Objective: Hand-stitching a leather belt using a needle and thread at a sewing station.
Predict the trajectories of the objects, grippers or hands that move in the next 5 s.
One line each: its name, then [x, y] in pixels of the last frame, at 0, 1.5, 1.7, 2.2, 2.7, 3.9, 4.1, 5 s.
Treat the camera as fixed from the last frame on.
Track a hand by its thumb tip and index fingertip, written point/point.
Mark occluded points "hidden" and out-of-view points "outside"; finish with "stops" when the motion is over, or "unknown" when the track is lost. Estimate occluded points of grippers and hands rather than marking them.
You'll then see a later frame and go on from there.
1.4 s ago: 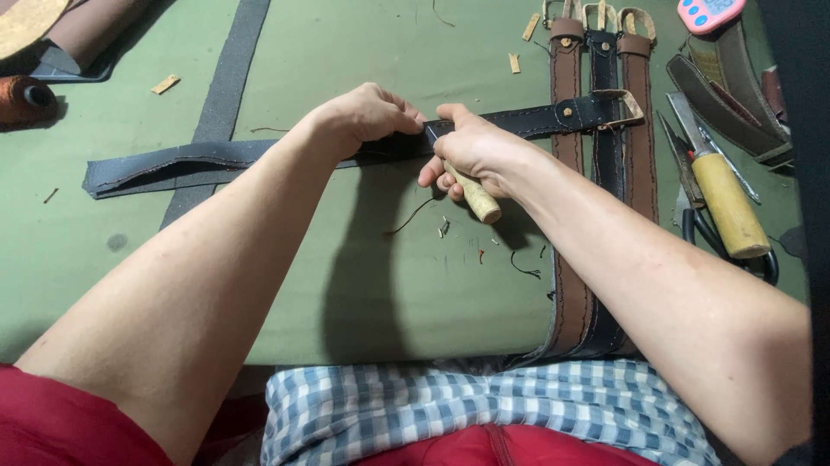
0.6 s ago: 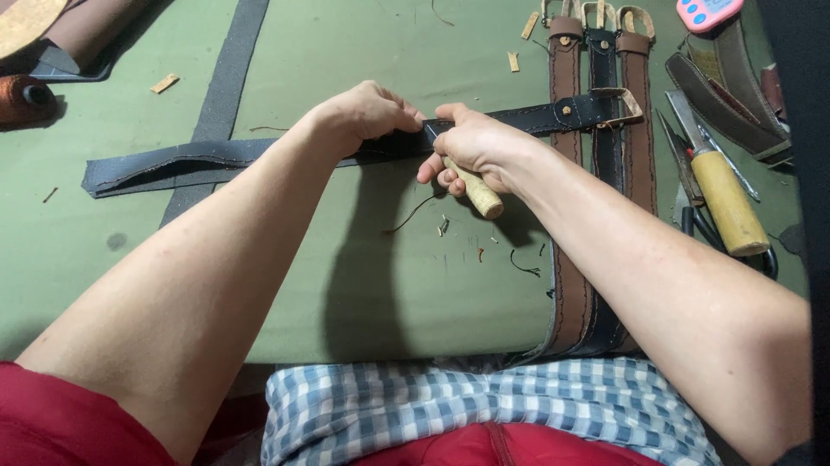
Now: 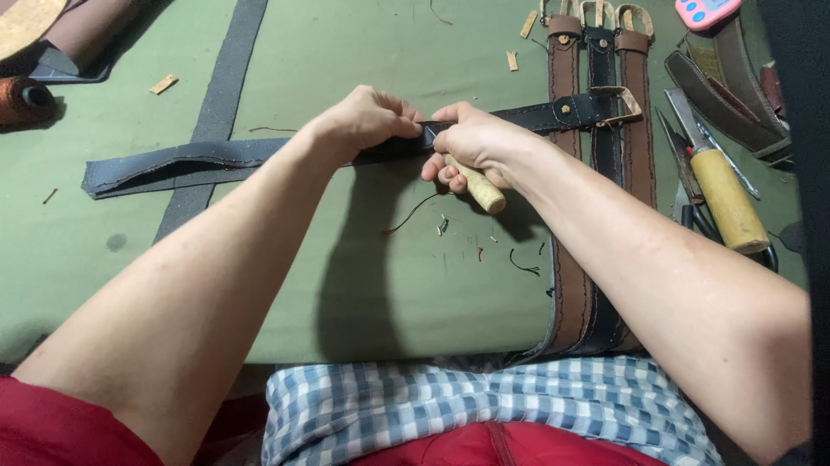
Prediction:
black leather belt with buckle: [389, 149] [331, 154] [331, 155] [332, 154] [386, 150] stops
wooden-handled stitching awl: [471, 180] [470, 187] [467, 188] [464, 194] [452, 155] stops
brown stitching thread: [415, 211] [304, 133] [305, 133] [306, 133] [414, 124] [419, 125] [422, 119] [426, 113]
left hand: [418, 131]/[421, 130] [420, 132]/[419, 129] [420, 137]/[418, 132] [423, 138]/[422, 134] [410, 123]/[412, 128] [419, 125]/[396, 122] [421, 111]/[413, 121] [419, 102]/[415, 104]
right hand: [445, 149]/[434, 123] [438, 157]/[446, 116] [439, 153]/[442, 126] [433, 152]/[449, 121] [435, 155]/[453, 112] stops

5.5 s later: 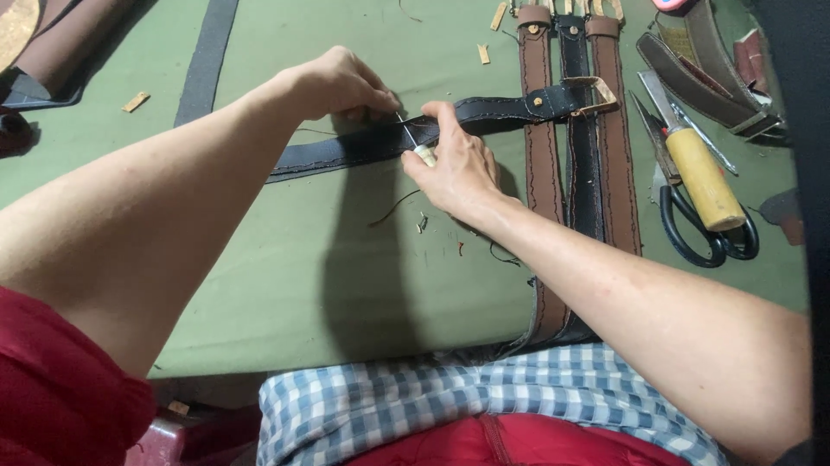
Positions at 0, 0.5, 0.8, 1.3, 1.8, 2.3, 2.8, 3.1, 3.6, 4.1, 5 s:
black leather belt with buckle: [353, 148] [355, 148] [377, 150] [308, 165] [295, 163] [361, 154] [365, 155] [288, 164] stops
wooden-handled stitching awl: [425, 157] [425, 155] [424, 156] [422, 166] [436, 156] [447, 153] [438, 156] [438, 157] [438, 157] [438, 161] [440, 164]
left hand: [398, 108]/[393, 109] [385, 107]/[373, 102] [399, 133]/[393, 119] [397, 131]/[396, 129] [395, 131]/[395, 128] [392, 130]/[391, 127] [395, 132]/[393, 127] [395, 135]/[394, 127] [389, 128]/[392, 125] stops
right hand: [410, 154]/[426, 113] [409, 153]/[425, 114] [408, 159]/[431, 108] [416, 174]/[418, 140] [410, 135]/[411, 129] [413, 130]/[412, 123] [407, 134]/[409, 138] [408, 144]/[413, 148] [409, 134]/[407, 135] [396, 124]/[407, 137] [406, 132]/[409, 132]

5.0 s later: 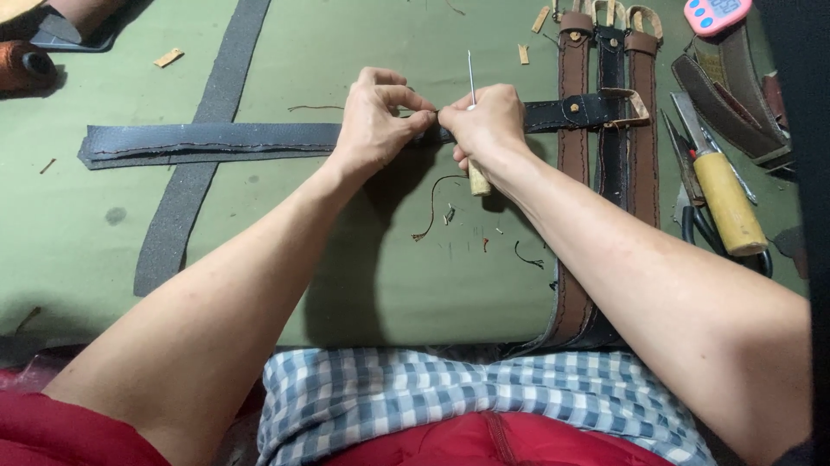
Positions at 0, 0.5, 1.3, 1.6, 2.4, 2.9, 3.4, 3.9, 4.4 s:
wooden-handled stitching awl: [477, 155] [467, 129] [469, 134] [475, 148] [478, 164] [472, 168] [474, 172] [488, 132] [479, 122]
left hand: [434, 114]/[431, 111] [424, 115]/[432, 111] [424, 112]/[429, 111] [425, 111]/[429, 110] [426, 112]/[428, 112] [415, 111]/[425, 105] [439, 123]/[432, 121] [427, 113]/[426, 120] [426, 107]/[423, 128]
right hand: [447, 119]/[451, 119] [444, 121]/[444, 120] [441, 121]/[448, 119] [456, 122]/[449, 124] [450, 129]/[452, 122] [448, 128]/[446, 122] [453, 130]/[439, 125] [468, 129]/[460, 131] [455, 111]/[453, 121]

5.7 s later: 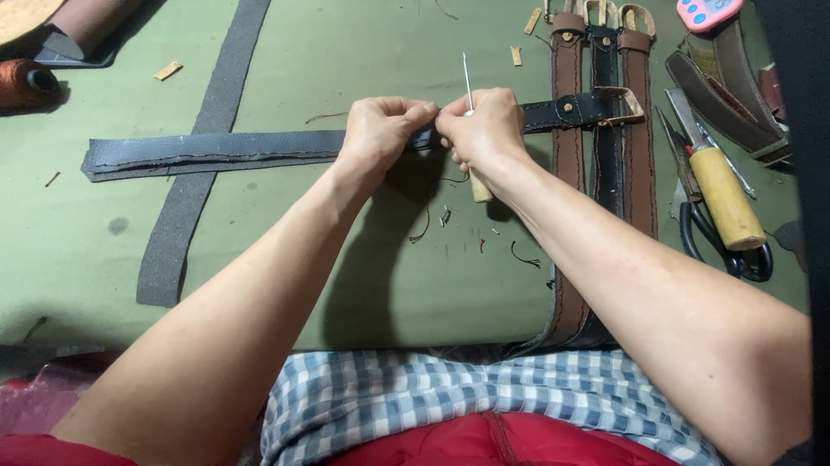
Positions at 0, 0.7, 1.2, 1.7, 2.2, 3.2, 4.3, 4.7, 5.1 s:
black leather belt with buckle: [333, 145] [338, 144] [337, 145] [340, 143] [325, 145] [403, 139] [384, 142] [376, 140] [361, 142]
brown stitching thread: [437, 113] [439, 114] [438, 114] [438, 117] [434, 115] [436, 119] [438, 115] [423, 101] [362, 114]
left hand: [436, 110]/[432, 114] [431, 117]/[431, 109] [437, 112]/[434, 104] [428, 132]/[436, 114] [419, 106]/[423, 93] [419, 108]/[422, 102] [446, 96]/[442, 117] [410, 65]/[411, 75] [159, 116]/[175, 144]

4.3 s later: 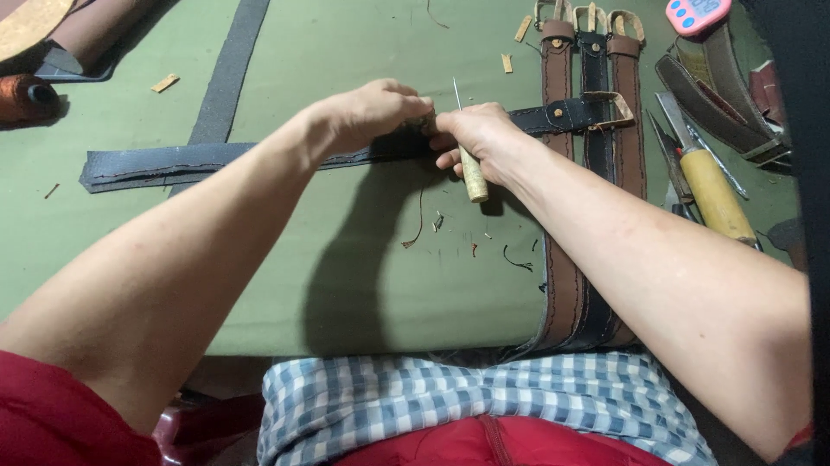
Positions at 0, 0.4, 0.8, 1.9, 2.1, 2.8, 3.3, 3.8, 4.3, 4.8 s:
black leather belt with buckle: [376, 150] [367, 149] [353, 151] [367, 150] [366, 150] [383, 150] [378, 148] [363, 149] [361, 151] [368, 151]
wooden-handled stitching awl: [471, 163] [470, 164] [471, 163] [514, 154] [515, 154] [514, 156] [515, 159] [513, 156] [576, 73] [577, 104]
brown stitching thread: [429, 123] [414, 109] [354, 123] [376, 132] [376, 131] [420, 122] [397, 129] [324, 137] [348, 130] [348, 130]
left hand: [435, 105]/[432, 125] [397, 76]/[399, 86] [154, 129]/[170, 156] [316, 133]/[312, 138] [310, 132]/[298, 136] [407, 125]/[404, 119] [383, 128]/[367, 131] [166, 153]/[179, 136] [267, 181]/[258, 149] [266, 183]/[249, 149]
right hand: [435, 129]/[433, 130] [425, 130]/[434, 130] [439, 130]/[427, 135] [476, 128]/[481, 121] [475, 129]/[481, 122] [477, 129]/[481, 122] [477, 129]/[483, 121] [477, 128]/[481, 121] [549, 85]/[540, 69] [544, 142]/[547, 109]

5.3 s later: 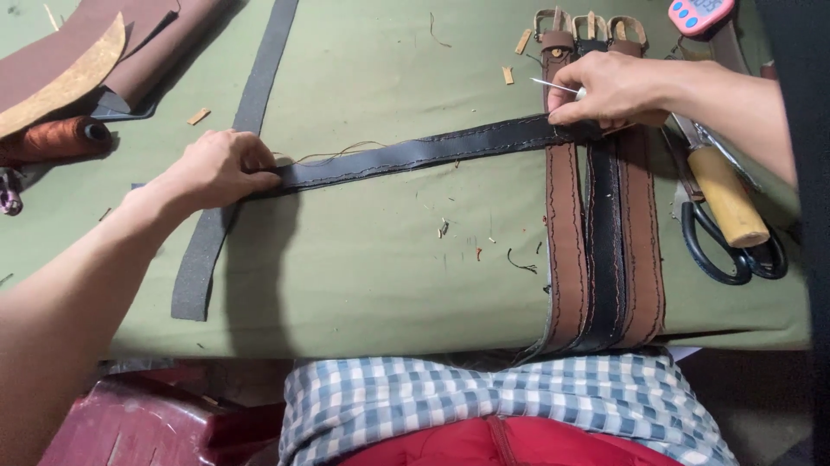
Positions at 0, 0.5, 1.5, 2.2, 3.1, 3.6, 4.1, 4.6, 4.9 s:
black leather belt with buckle: [386, 159] [422, 153] [415, 159] [449, 152] [412, 160] [434, 157] stops
wooden-handled stitching awl: [584, 93] [622, 79] [531, 143] [525, 147] [523, 148] [531, 150] [531, 152] stops
brown stitching thread: [361, 144] [361, 144] [361, 144] [347, 144] [381, 149] [380, 193] [373, 197] hidden hidden
left hand: [275, 182]/[268, 170] [302, 165]/[302, 160] [349, 124]/[350, 123] [441, 134]/[439, 141] [334, 148]/[341, 156] [463, 130]/[462, 136] [457, 132]/[457, 138] [465, 148]/[457, 144] [459, 147]/[453, 143]
right hand: [554, 122]/[560, 118] [599, 116]/[613, 110] [481, 147]/[489, 136] [469, 134]/[489, 134] [476, 139]/[486, 135] [486, 134]/[490, 127] stops

